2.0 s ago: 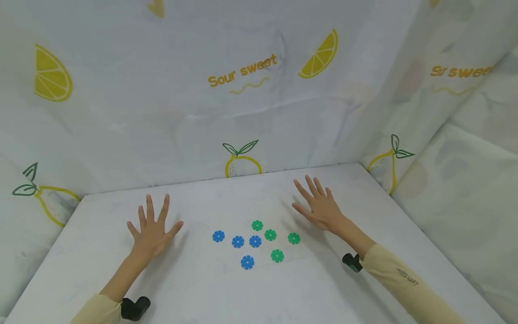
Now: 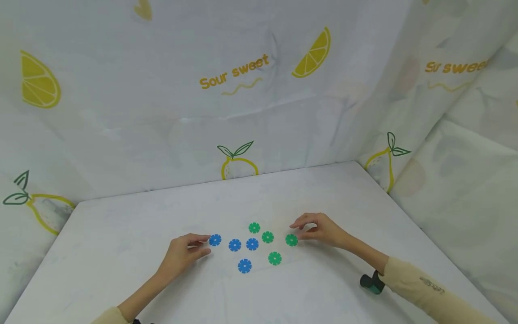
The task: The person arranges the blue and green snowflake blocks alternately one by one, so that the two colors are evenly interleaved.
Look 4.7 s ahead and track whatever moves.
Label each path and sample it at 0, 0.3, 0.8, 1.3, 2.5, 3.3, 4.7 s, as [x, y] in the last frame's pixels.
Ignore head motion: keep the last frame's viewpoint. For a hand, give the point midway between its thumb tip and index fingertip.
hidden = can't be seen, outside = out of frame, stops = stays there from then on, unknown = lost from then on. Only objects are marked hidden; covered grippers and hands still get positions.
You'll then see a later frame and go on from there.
blue snowflake block: [215, 240] [215, 240] [215, 240] [215, 240] [216, 241] [210, 217] [200, 213]
left hand: [215, 246] [216, 248] [218, 244] [221, 242] [224, 242] [216, 219] [204, 213]

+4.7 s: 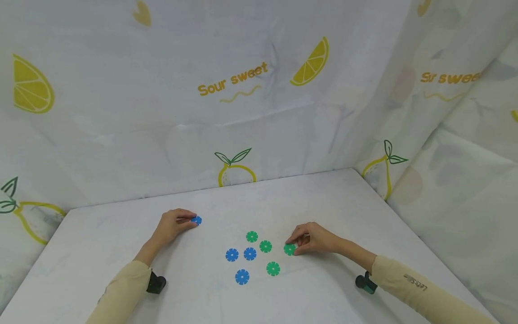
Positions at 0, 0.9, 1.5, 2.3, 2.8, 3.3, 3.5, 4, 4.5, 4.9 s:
green snowflake block: [290, 249] [289, 249] [291, 239] [280, 218] [263, 212] [248, 212] [240, 212] [225, 215] [214, 215] [209, 218]
right hand: [297, 251] [296, 251] [299, 241] [288, 221] [271, 216] [255, 214] [247, 214] [231, 216] [220, 216] [215, 218]

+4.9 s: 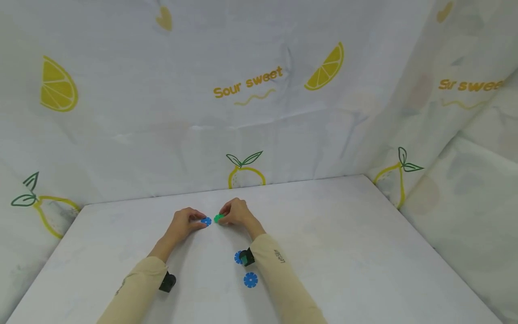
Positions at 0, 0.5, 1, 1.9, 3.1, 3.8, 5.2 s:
left hand: [210, 222] [210, 222] [210, 223] [215, 221] [222, 220] stops
right hand: [225, 220] [225, 220] [224, 221] [238, 217] [252, 245] [245, 258] [243, 253]

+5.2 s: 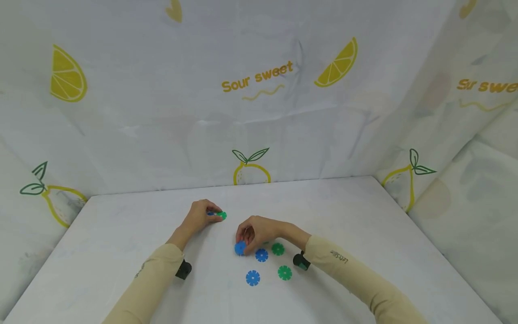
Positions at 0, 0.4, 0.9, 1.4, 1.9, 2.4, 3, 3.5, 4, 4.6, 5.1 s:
blue snowflake block: [240, 248] [243, 241] [250, 226] [259, 213] [257, 209] [252, 210] [237, 212] [233, 213] stops
right hand: [247, 250] [248, 243] [255, 229] [265, 216] [263, 211] [257, 211] [243, 213] [238, 213] stops

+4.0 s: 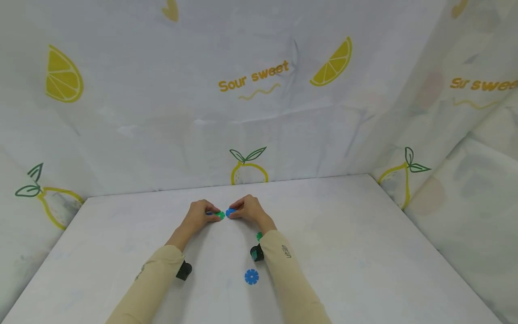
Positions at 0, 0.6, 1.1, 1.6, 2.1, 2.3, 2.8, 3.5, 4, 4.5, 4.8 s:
left hand: [224, 216] [225, 217] [226, 216] [226, 217] [225, 215] [226, 214] [233, 213] stops
right hand: [235, 213] [236, 214] [237, 215] [237, 215] [237, 215] [238, 211] [246, 210] [264, 226] [283, 247] [291, 262] [294, 269]

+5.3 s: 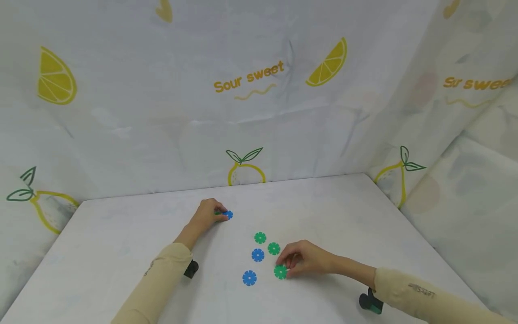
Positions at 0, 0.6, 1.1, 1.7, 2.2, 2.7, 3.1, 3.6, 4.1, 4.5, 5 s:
green snowflake block: [281, 272] [282, 278] [283, 283] [283, 283] [283, 277] [285, 266] [283, 254] [274, 229] [263, 213] [257, 210] [251, 205]
right hand: [288, 272] [285, 273] [289, 279] [288, 284] [290, 279] [291, 267] [290, 255] [281, 230] [272, 215] [265, 212] [259, 206]

